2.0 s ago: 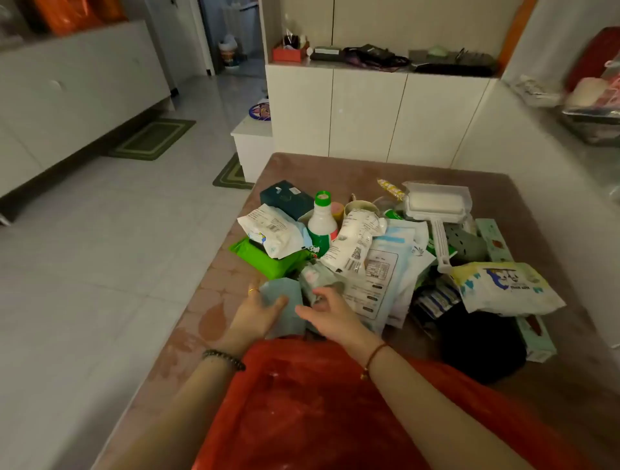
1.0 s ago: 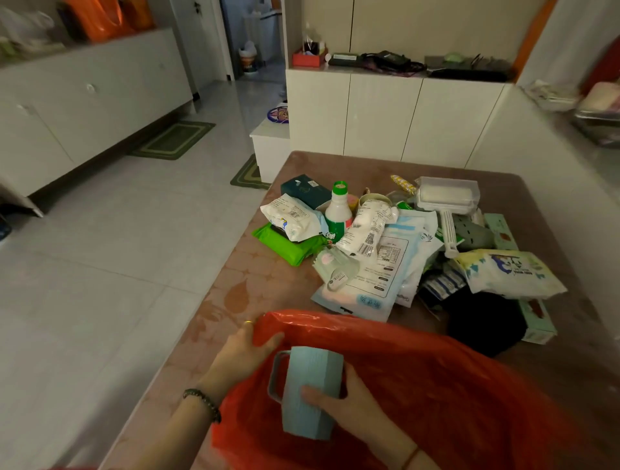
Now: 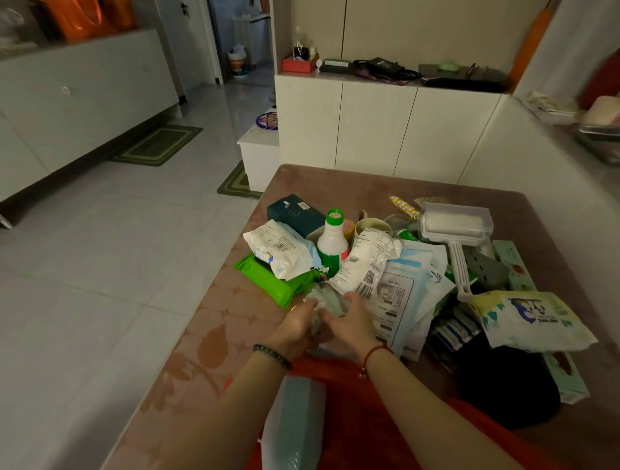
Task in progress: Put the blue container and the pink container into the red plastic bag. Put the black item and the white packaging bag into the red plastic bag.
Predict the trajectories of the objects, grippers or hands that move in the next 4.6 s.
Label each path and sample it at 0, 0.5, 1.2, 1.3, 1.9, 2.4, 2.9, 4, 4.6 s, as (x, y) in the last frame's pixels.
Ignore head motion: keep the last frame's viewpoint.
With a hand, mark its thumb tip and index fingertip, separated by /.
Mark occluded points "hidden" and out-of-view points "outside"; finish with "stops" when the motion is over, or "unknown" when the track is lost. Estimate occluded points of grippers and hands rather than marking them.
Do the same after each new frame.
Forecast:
red plastic bag: (354, 422) (354, 422) outside outside outside outside outside (360, 381) outside
clear container with pink label: (327, 303) (376, 339) (339, 418) (348, 425) stops
black plastic bundle: (508, 386) (508, 386) (508, 386) (508, 386) (512, 385) outside (406, 422) (415, 416) (415, 416)
white printed packet: (367, 261) (367, 261) (367, 261) (367, 261) (367, 261) (367, 261) (367, 261) (369, 260) (513, 375)
left hand: (321, 300)/(332, 315) (334, 332)/(346, 317) (321, 367)/(319, 361) (315, 364)/(317, 360) (314, 362)/(318, 360) (313, 361)/(314, 362) (304, 354)/(306, 356) (341, 296)/(344, 299) (410, 370)/(398, 328)
right hand: (319, 306)/(339, 295) (369, 372)/(379, 334) (346, 426)/(357, 403) (360, 427)/(363, 404) (487, 388)/(541, 351) outside/(458, 462) (407, 424)/(444, 428) (364, 262)/(370, 264) (546, 370)/(543, 345)

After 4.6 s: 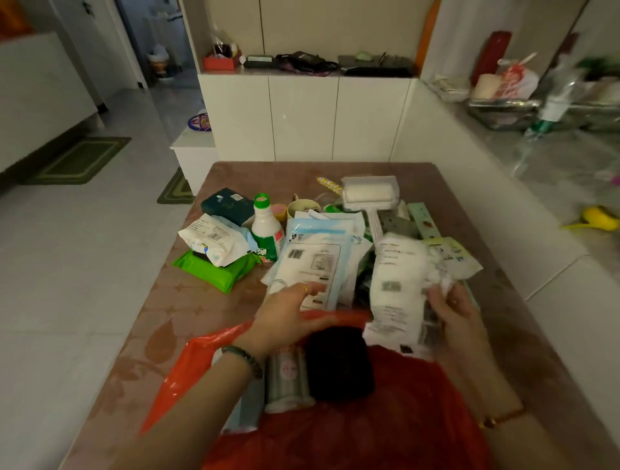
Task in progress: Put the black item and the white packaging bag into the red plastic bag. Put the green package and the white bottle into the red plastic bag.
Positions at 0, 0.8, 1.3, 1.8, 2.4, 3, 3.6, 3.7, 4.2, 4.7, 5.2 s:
red plastic bag: (334, 422) (331, 408) (324, 408) (327, 403) (344, 341) (344, 341) (333, 402) (331, 402) (332, 409) (264, 331) (264, 331)
white printed packet: (402, 296) (401, 375) (395, 385) stops
yellow baby wipes pack: (455, 259) (455, 259) (455, 259) (455, 259) (443, 256) (353, 353) (310, 453) outside (245, 463) stops
left hand: (334, 316)/(325, 286) (336, 308)/(340, 312) (331, 312)/(337, 315) (336, 304)/(340, 299) (409, 246)/(406, 244) (328, 364)/(296, 305) outside outside outside/(220, 460) (211, 236)/(199, 236) (217, 247)/(216, 245)
right hand: (425, 287)/(421, 269) (406, 360)/(407, 368) (440, 390)/(445, 374) (445, 288)/(460, 273) (434, 260)/(439, 267) (396, 353)/(376, 326) (332, 448)/(327, 435) (319, 465)/(314, 450) (296, 424)/(306, 428) (234, 250)/(251, 224) (222, 264)/(204, 238)

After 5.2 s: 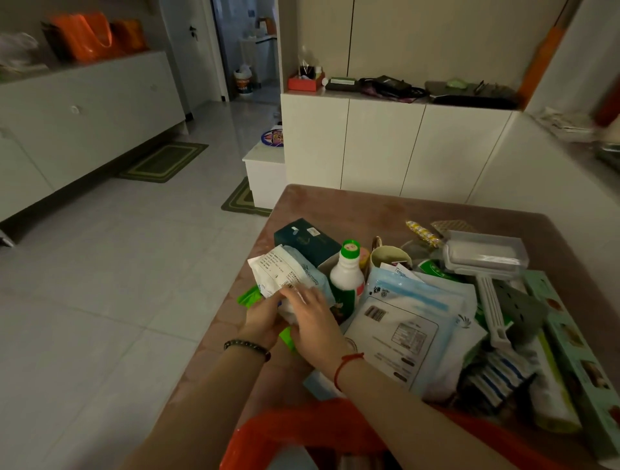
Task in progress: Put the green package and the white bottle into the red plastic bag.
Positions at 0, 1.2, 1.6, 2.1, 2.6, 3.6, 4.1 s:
red plastic bag: (329, 428) outside outside (331, 446) (331, 446) outside outside
white and blue soft pack: (289, 276) outside outside outside stops
green wipes pack: (262, 308) (262, 308) (262, 308) (262, 308) (275, 298) outside outside
left hand: (290, 292)/(288, 287) outside outside (278, 315)/(267, 311) (275, 302)/(282, 306) outside outside/(198, 428)
right hand: (295, 316)/(279, 282) outside outside (317, 345)/(333, 313) (278, 331)/(289, 281) outside outside

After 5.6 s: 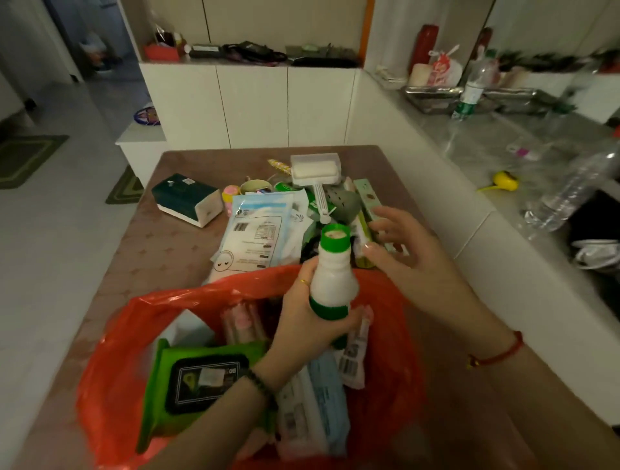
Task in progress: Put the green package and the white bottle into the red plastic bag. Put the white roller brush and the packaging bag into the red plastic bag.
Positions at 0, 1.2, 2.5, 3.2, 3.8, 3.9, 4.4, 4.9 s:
red plastic bag: (252, 363) (252, 363) (290, 342) (271, 313) (249, 274) stops
white bottle with green cap: (333, 286) (387, 389) stops
white lint roller: (316, 170) (316, 170) (242, 345) (224, 312) (227, 294) stops
flat blue-edged packet: (252, 237) (252, 237) (252, 237) (252, 237) (253, 231) (253, 232) (251, 213) (182, 206)
left hand: (365, 312)/(345, 259) (348, 321)/(354, 280) (203, 265)/(208, 263) (216, 283)/(222, 277) (225, 242)/(210, 239) (236, 242)/(225, 240) (237, 232)/(234, 229) (184, 221)/(185, 222)
right hand: (355, 252)/(367, 208) (399, 245)/(395, 230) (288, 343)/(272, 334) (257, 324)/(247, 301) (279, 218)/(301, 197) (279, 218)/(298, 197) (272, 196)/(271, 194) (269, 233)/(291, 198)

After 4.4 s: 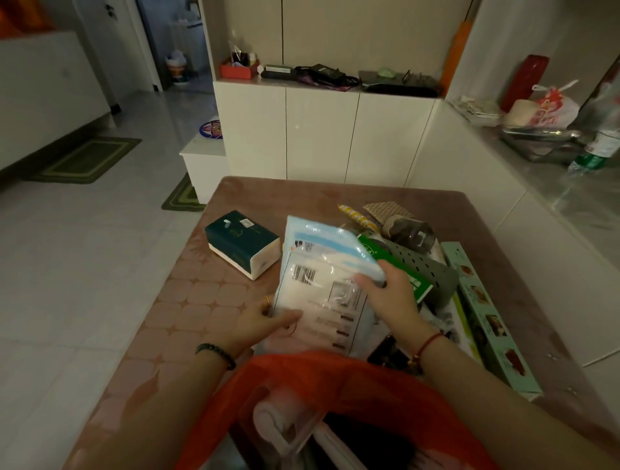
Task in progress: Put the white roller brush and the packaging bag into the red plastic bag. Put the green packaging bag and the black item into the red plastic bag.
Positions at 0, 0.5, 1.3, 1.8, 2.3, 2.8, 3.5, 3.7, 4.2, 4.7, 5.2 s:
red plastic bag: (325, 397) (325, 397) (325, 397) (325, 397) (325, 397) (325, 397) outside outside outside (405, 447) (343, 403)
flat blue-edged packet: (322, 289) (238, 265) (249, 297) (204, 294) (178, 269) (259, 279) outside outside outside hidden hidden
packets of round pink pads: hidden (316, 323) (315, 318) (297, 322) (308, 308) (350, 287) outside outside outside (412, 461) (412, 461)
green and white disposable gloves packet: (399, 271) (399, 271) (399, 271) (399, 271) (399, 271) (399, 271) (399, 271) (399, 271) (399, 271) (399, 271) (349, 295)
left hand: (300, 309)/(295, 302) (237, 285)/(238, 283) (240, 317)/(236, 321) (195, 309)/(190, 310) (174, 287)/(170, 285) (246, 297)/(288, 284) outside outside outside (304, 365)/(306, 369) (296, 311)/(291, 290)
right hand: (353, 272)/(352, 269) (340, 316)/(372, 269) (317, 313)/(337, 270) (312, 322)/(331, 293) (332, 292)/(327, 285) (421, 228)/(423, 213) (487, 432)/(483, 441) (549, 387)/(530, 382) outside (452, 304)/(450, 279) (379, 286)/(382, 280)

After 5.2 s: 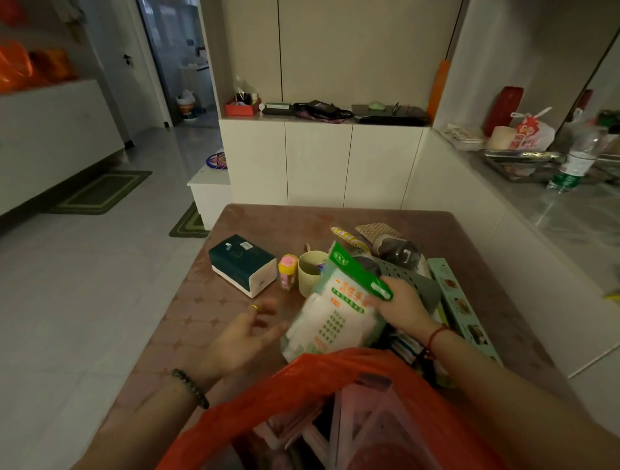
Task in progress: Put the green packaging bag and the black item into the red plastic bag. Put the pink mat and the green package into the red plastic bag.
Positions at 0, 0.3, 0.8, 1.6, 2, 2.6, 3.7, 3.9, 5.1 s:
red plastic bag: (325, 402) (325, 402) (325, 402) (325, 402) (325, 402) outside (305, 397) stops
green and white disposable gloves packet: (336, 307) (316, 274) (222, 280) (273, 254) (288, 322) outside hidden hidden outside
packaged black eye mask: hidden (380, 312) (360, 291) (283, 268) (286, 298) (310, 421) outside stops
pink textured mat: hidden hidden (322, 338) (322, 338) hidden hidden (316, 332) (306, 341) hidden
green wipes pack: hidden hidden (359, 307) (359, 307) (359, 307) (359, 307) (359, 307) (359, 307) (427, 369)
left hand: (286, 322)/(283, 304) (309, 317)/(295, 273) (231, 304)/(230, 292) (280, 301)/(274, 287) (266, 371)/(278, 346) (196, 405)/(186, 410) (280, 297)/(279, 301) (285, 314)/(278, 318) unknown
right hand: (363, 299)/(366, 293) (330, 250)/(330, 248) (368, 313)/(399, 293) (333, 266)/(335, 262) (306, 367)/(301, 296) outside/(311, 467) (312, 321)/(322, 310) (313, 336)/(317, 314) (431, 358)/(394, 345)

